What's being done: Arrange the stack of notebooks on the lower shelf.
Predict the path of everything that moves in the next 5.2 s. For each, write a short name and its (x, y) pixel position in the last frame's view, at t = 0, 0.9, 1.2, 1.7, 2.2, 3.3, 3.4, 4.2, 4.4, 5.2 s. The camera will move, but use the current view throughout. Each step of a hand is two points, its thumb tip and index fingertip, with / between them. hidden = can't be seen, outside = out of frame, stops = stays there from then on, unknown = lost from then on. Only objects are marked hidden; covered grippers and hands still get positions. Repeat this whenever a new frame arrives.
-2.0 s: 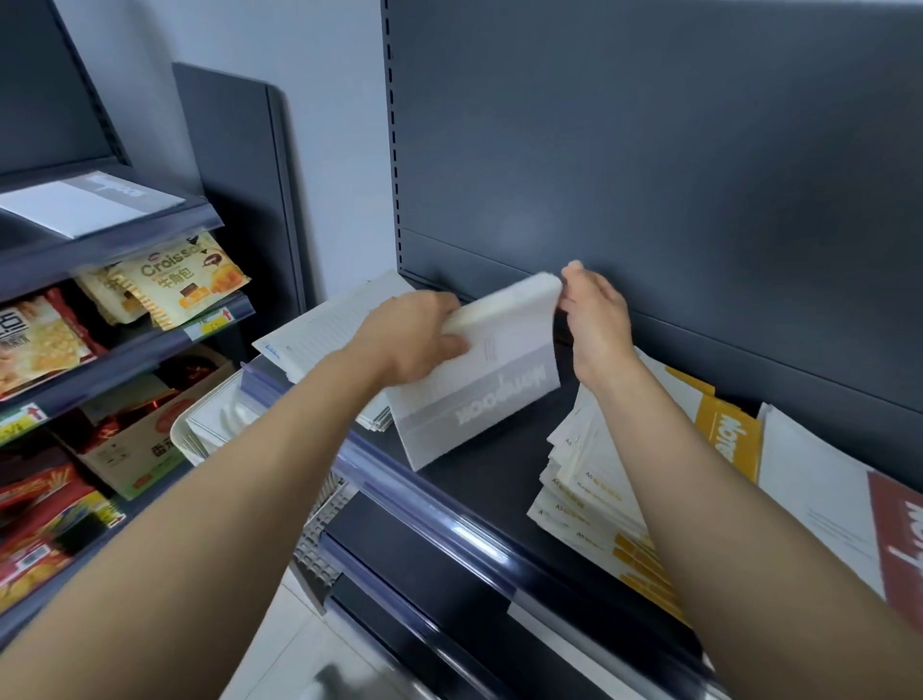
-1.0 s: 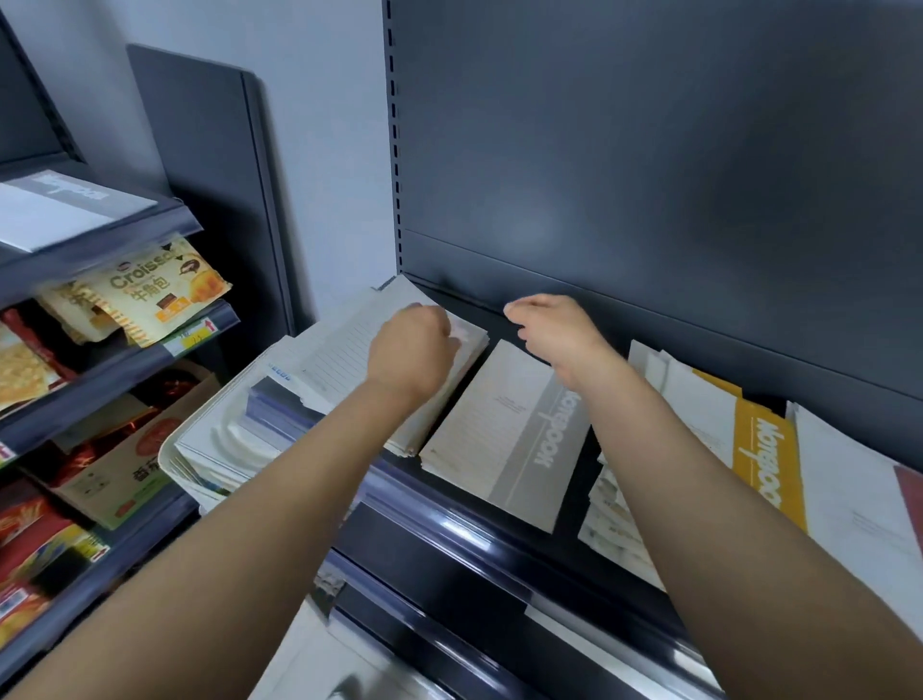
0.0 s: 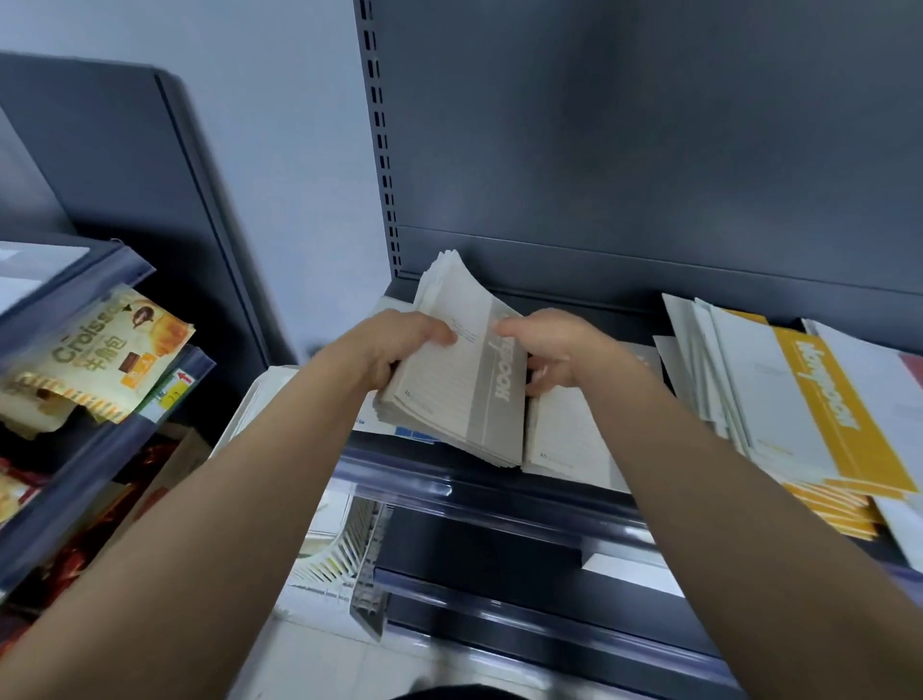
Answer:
thick stack of grey notebooks: (459, 368) (623, 406) (613, 406) (587, 393) (558, 366) (577, 364) (578, 364) (565, 368) (563, 368) (582, 359)
left hand: (456, 342)/(446, 348) (596, 380)/(569, 391) (589, 391)/(561, 393) (573, 376)/(545, 382) (533, 341)/(518, 348) (523, 440)/(521, 323) (526, 445)/(524, 325) (544, 445)/(509, 325) (533, 363)/(489, 339) (780, 387)/(709, 379)
right hand: (492, 330)/(499, 341) (631, 370)/(642, 371) (601, 373)/(619, 374) (596, 364)/(620, 360) (577, 353)/(577, 355) (542, 307)/(560, 318) (540, 308)/(563, 319) (570, 305)/(571, 315) (582, 324)/(584, 332) (778, 346)/(795, 329)

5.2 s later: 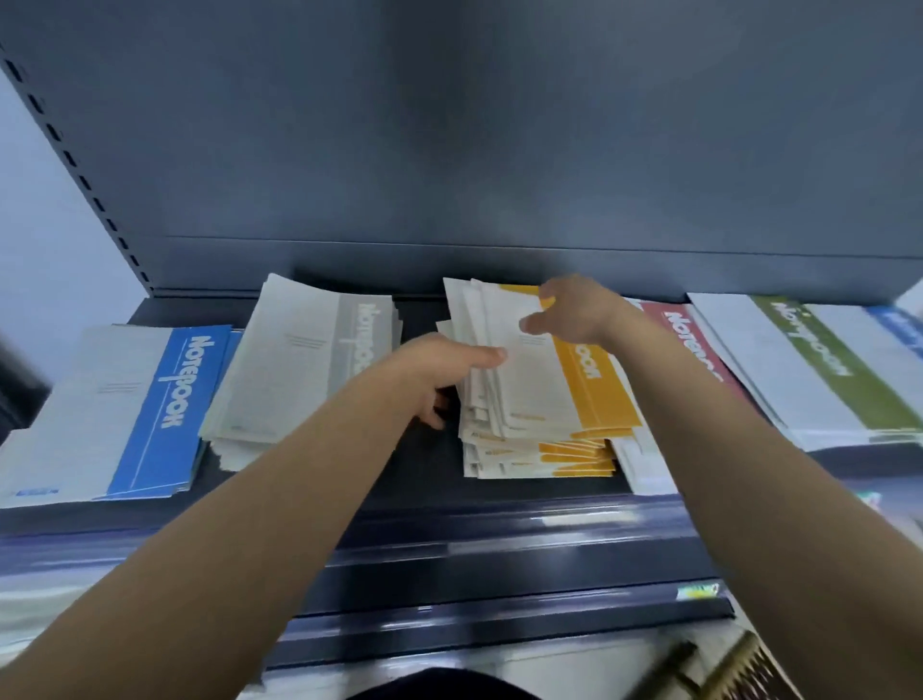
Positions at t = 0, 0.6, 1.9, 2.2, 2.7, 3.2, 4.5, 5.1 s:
stack of yellow notebooks: (537, 378) (559, 368) (510, 338) (499, 334) (502, 331) (508, 313) (507, 322) (504, 324)
left hand: (515, 358)/(473, 358) (544, 366)/(527, 365) (527, 316)/(503, 259) (483, 332)/(447, 233) (486, 312)/(404, 234) (504, 322)/(424, 239) (419, 239)/(410, 261) (390, 259)/(406, 253)
right hand: (521, 317)/(541, 297) (558, 342)/(561, 321) (544, 221)/(541, 229) (530, 210)/(537, 235) (529, 210)/(535, 228) (543, 208)/(528, 227) (542, 209)/(518, 228) (527, 215)/(508, 234)

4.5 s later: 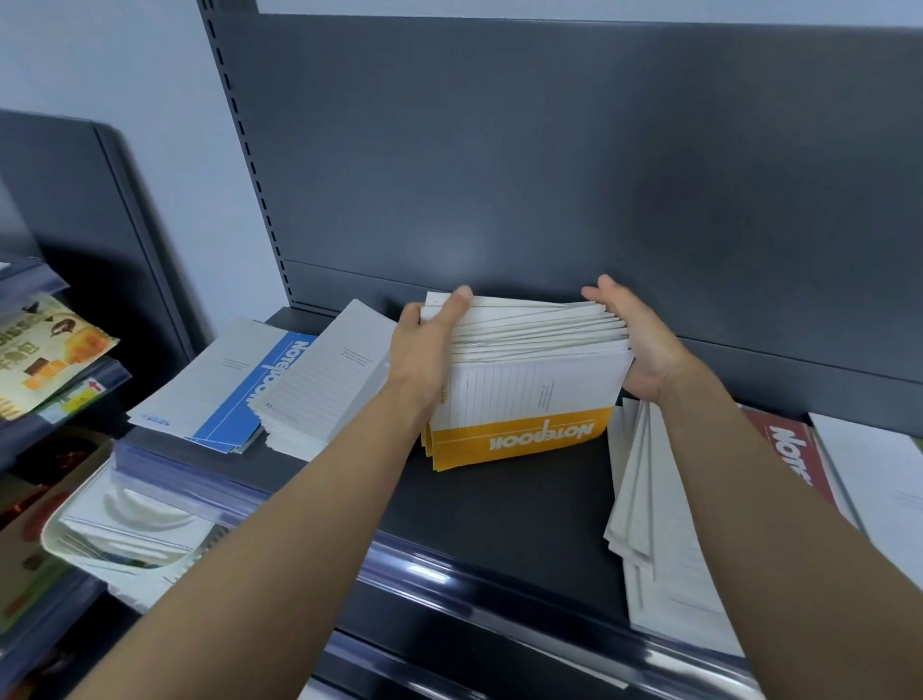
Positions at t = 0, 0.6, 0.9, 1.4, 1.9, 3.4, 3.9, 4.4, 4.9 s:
stack of yellow notebooks: (524, 382) (524, 385) (520, 383) (524, 383) (516, 389) (546, 379) (532, 381) stops
left hand: (456, 290)/(452, 309) (434, 304)/(451, 301) (431, 300)/(444, 314) (431, 321)/(437, 306) (533, 377)/(459, 320) (467, 314)/(469, 301) (453, 320)/(475, 313) (559, 387)/(502, 306) (532, 371)/(517, 323)
right hand: (594, 282)/(574, 298) (581, 287)/(565, 302) (583, 291)/(570, 296) (578, 275)/(554, 311) (581, 295)/(582, 311) (618, 290)/(589, 302) (599, 294)/(580, 319) (594, 307)/(585, 318) (618, 290)/(592, 310)

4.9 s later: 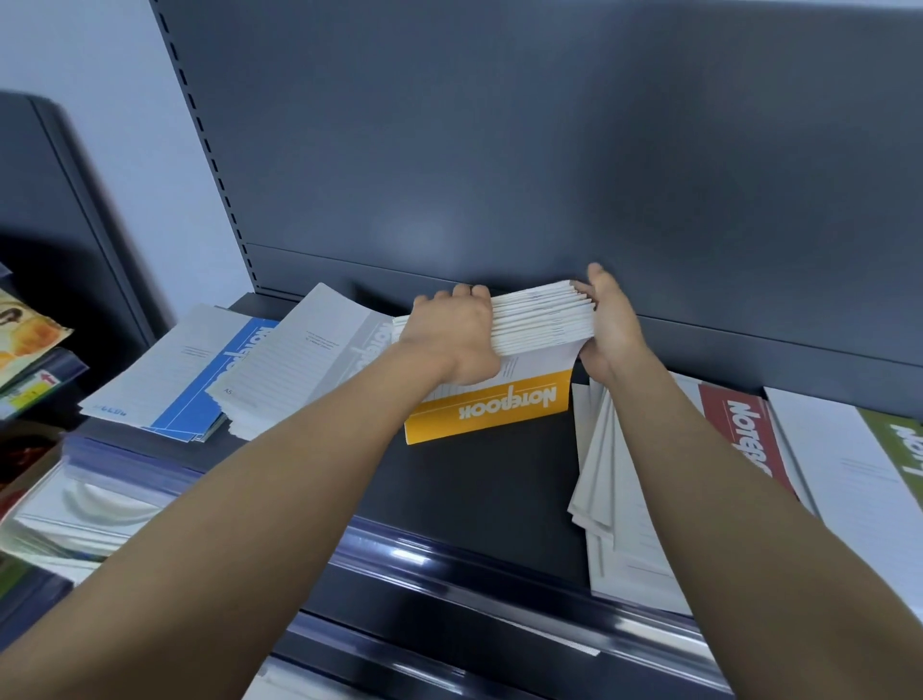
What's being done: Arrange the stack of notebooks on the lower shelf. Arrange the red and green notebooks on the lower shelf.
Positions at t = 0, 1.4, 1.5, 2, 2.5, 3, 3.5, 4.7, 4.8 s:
stack of yellow notebooks: (498, 361) (467, 421) stops
stack of red notebooks: (675, 483) (675, 483) (675, 483) (675, 483) (675, 483) (718, 488) (750, 458) (747, 443) (747, 419)
left hand: (498, 351)/(483, 304) (455, 384)/(446, 395) (459, 386)/(443, 389) (475, 353)/(460, 327) (629, 423)/(604, 399) (654, 458)/(621, 453) (717, 411)/(693, 381) (699, 378)/(657, 371) (714, 364)/(679, 353)
right hand: (582, 269)/(558, 290) (517, 369)/(519, 386) (524, 369)/(527, 386) (566, 367)/(573, 379) (660, 402)/(677, 423) (719, 433)/(731, 443) (737, 366)/(741, 309) (765, 288)/(795, 312) (776, 287)/(809, 310)

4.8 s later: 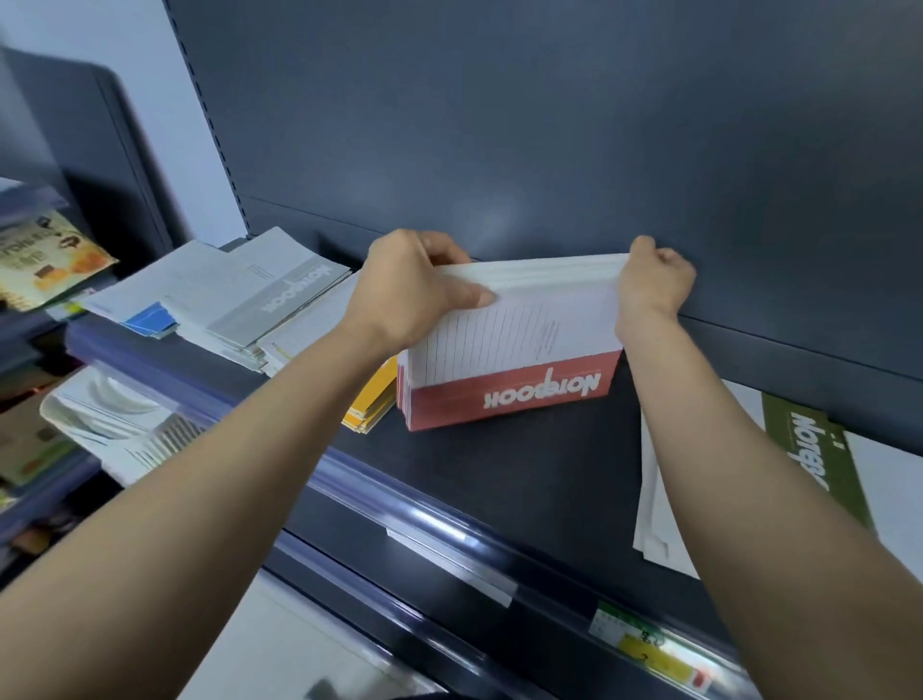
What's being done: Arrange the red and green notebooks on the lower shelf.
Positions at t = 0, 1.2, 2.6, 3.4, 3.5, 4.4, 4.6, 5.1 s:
stack of red notebooks: (515, 342) (525, 343) (505, 425) stops
stack of green notebooks: (757, 465) (757, 465) (757, 465) (743, 491) (748, 490) (721, 412) (720, 426) (720, 427)
left hand: (496, 293)/(471, 282) (522, 308)/(502, 291) (469, 384)/(452, 371) (705, 462)/(679, 451) (705, 467)/(679, 451) (721, 352)/(755, 324) (738, 376)/(765, 366) (736, 361)/(716, 361)
right hand: (638, 249)/(648, 269) (655, 251)/(638, 282) (581, 372)/(591, 379) (774, 500)/(810, 500) (776, 498)/(810, 502) (891, 270)/(871, 294) (882, 307)/(895, 335) (900, 323)/(861, 366)

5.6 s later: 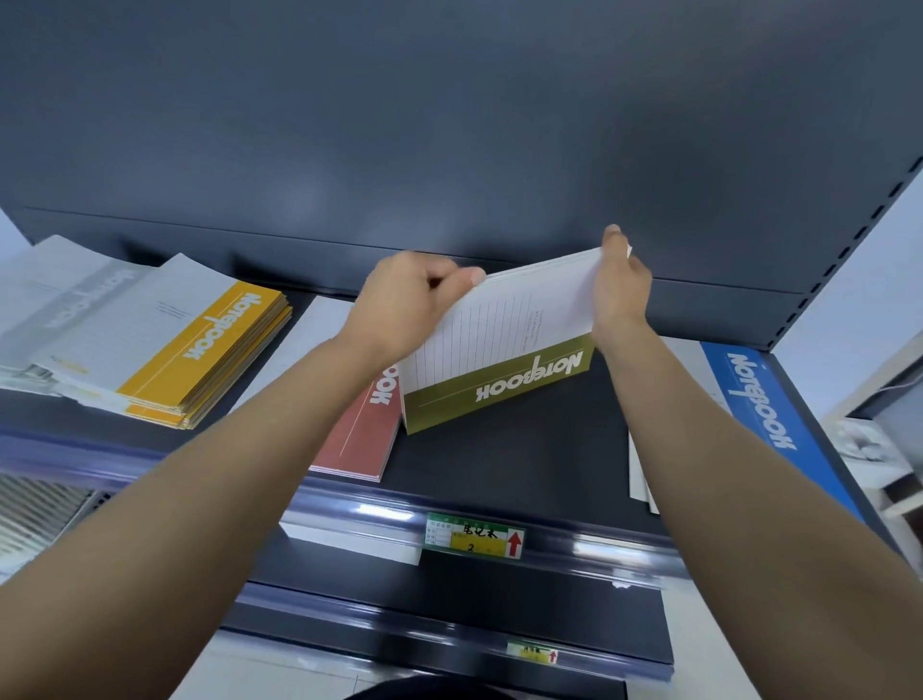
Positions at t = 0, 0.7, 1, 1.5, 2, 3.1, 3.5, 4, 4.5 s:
stack of green notebooks: (502, 342) (505, 393) (509, 404) (509, 408) (510, 390) stops
stack of large blue notebooks: (728, 423) (728, 423) (728, 423) (728, 423) (719, 432) (771, 317) (756, 344) (721, 376) (718, 386)
left hand: (484, 264)/(459, 298) (461, 370)/(437, 378) (466, 395)/(444, 398) (461, 415)/(442, 399) (690, 418)/(657, 396) (691, 345)/(685, 318) (698, 347)/(691, 325) (732, 323)/(763, 319) (719, 339)/(720, 329)
right hand: (610, 231)/(593, 263) (618, 236)/(610, 260) (584, 298)/(590, 316) (564, 383)/(569, 383) (762, 415)/(793, 437) (830, 319)/(842, 330) (835, 347)/(842, 352) (859, 361)/(857, 329) (861, 381)/(852, 354)

